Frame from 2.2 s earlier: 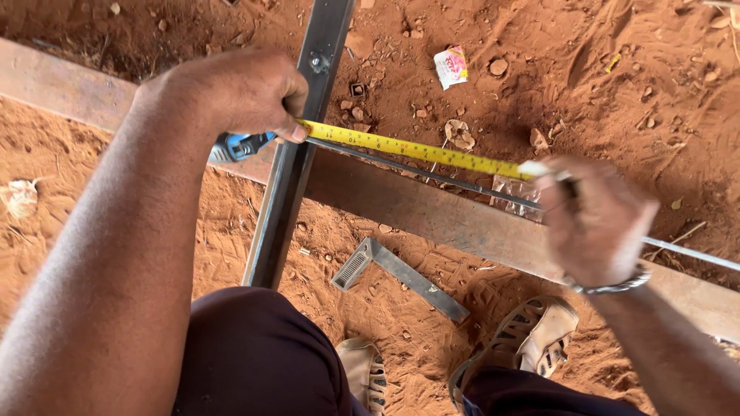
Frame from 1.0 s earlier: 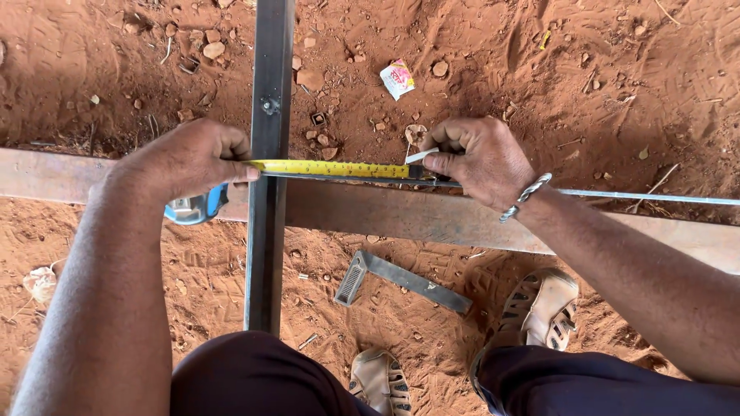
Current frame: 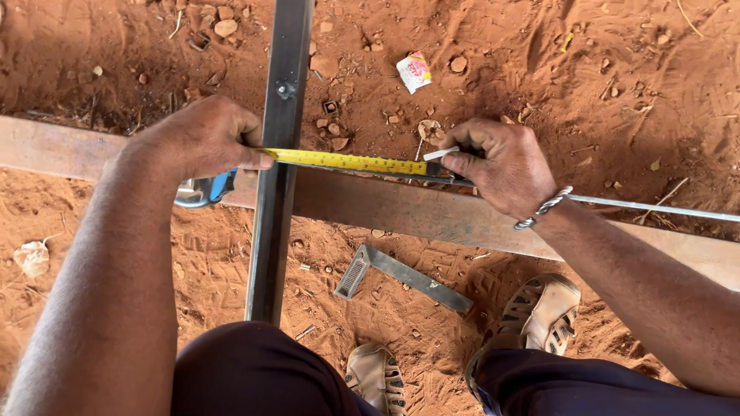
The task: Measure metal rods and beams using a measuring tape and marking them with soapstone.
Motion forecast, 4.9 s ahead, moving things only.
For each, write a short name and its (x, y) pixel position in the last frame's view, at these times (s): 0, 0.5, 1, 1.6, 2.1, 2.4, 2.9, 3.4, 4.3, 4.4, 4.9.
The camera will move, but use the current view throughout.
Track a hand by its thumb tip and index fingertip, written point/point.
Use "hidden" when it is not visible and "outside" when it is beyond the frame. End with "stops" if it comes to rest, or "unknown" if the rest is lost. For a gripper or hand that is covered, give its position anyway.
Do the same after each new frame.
blue tape measure with yellow blade: (206, 190) (204, 190) (206, 189) (211, 191) (215, 191) (217, 191) (217, 190) (219, 189) (219, 188) (220, 187) (203, 205)
white soapstone stick: (441, 153) (440, 150) (441, 151) (371, 167) (374, 165) (376, 169) (375, 169) (375, 162) (375, 164) (377, 164) (408, 121)
right hand: (444, 163)/(444, 148) (446, 155)/(445, 144) (442, 154)/(449, 143) (374, 164)/(372, 160) (374, 161)/(375, 158) (378, 161)/(380, 163) (376, 163)/(378, 163) (377, 155)/(378, 158) (378, 160)/(377, 161) (381, 156)/(381, 159) (406, 126)/(406, 120)

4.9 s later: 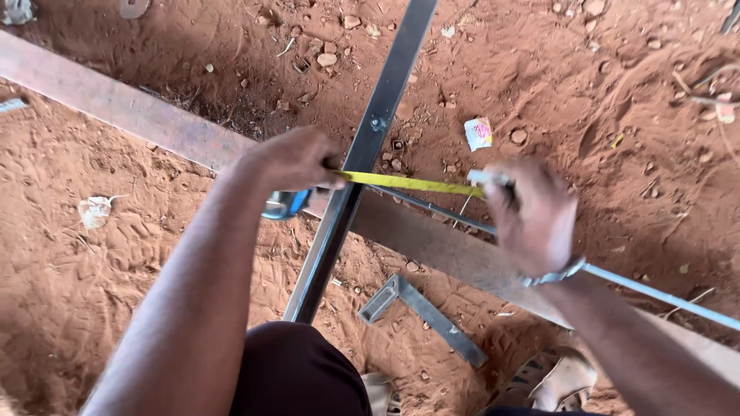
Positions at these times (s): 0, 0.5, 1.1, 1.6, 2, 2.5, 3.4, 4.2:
blue tape measure with yellow blade: (286, 205) (209, 165) (218, 178) (222, 181) (223, 183) (227, 184) (229, 182) (248, 228)
white soapstone stick: (483, 177) (426, 181) (423, 179) (423, 182) (423, 182) (424, 181) (424, 183) (537, 117)
left hand: (342, 186)/(333, 187) (271, 150)/(256, 155) (276, 160)/(259, 160) (278, 162)/(265, 162) (278, 163)/(269, 164) (281, 162)/(271, 158) (279, 162)/(270, 156) (299, 198)/(292, 207)
right hand: (481, 181)/(481, 176) (427, 186)/(426, 181) (426, 188)/(427, 180) (424, 190)/(427, 181) (425, 189)/(427, 180) (425, 190)/(428, 180) (426, 187)/(427, 183) (539, 129)/(535, 133)

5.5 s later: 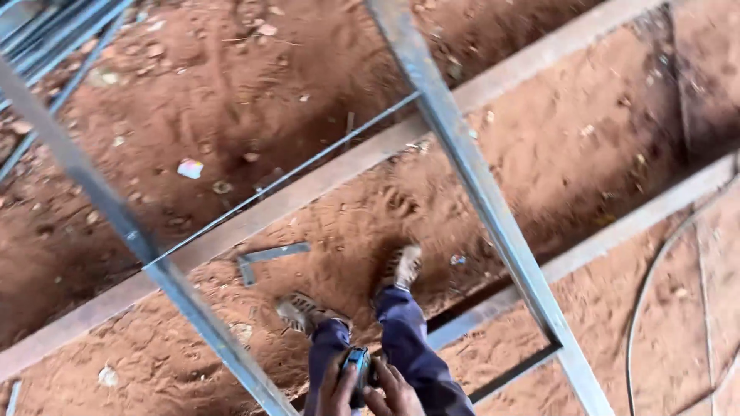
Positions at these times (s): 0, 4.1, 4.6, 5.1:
blue tape measure with yellow blade: (356, 372) outside stops
left hand: (339, 366)/(350, 356) outside outside outside

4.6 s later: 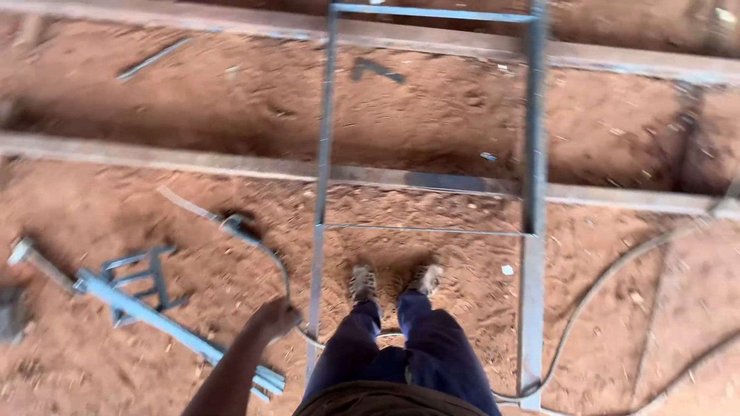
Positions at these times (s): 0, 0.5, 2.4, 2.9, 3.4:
blue tape measure with yellow blade: (278, 394) (292, 363) hidden hidden hidden
left hand: (299, 312)/(295, 316) (313, 347)/(311, 346) (307, 365)/(293, 374) (313, 344)/(304, 350) (304, 350)/(295, 354)

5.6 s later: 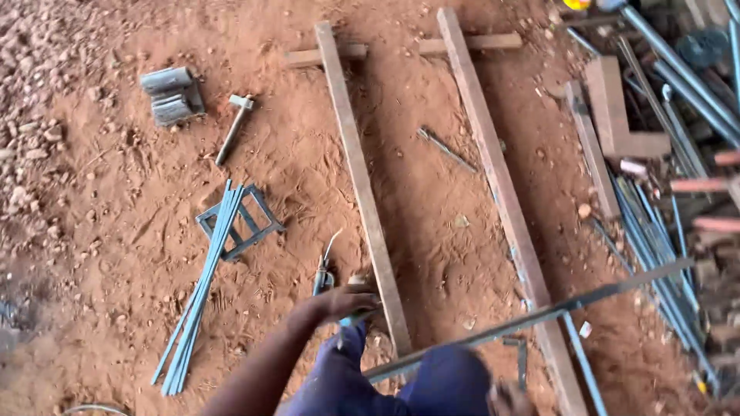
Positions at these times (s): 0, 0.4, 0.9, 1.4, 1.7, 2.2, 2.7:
blue tape measure with yellow blade: (353, 317) (385, 271) (407, 233) (512, 342) (489, 321) (428, 319) (403, 339)
white soapstone stick: hidden (436, 254) (466, 188) (497, 283) (474, 326) hidden hidden
left hand: (365, 318)/(376, 313) (400, 288)/(378, 267) (433, 233)/(386, 233) (526, 325)/(495, 349) (504, 310)/(478, 337) (432, 310)/(417, 332) (399, 330)/(399, 348)
right hand: (491, 375)/(489, 366) (438, 259)/(430, 249) (467, 191)/(459, 193) (493, 278)/(488, 282) (477, 318)/(471, 322) (425, 316)/(423, 323) (401, 339)/(397, 344)

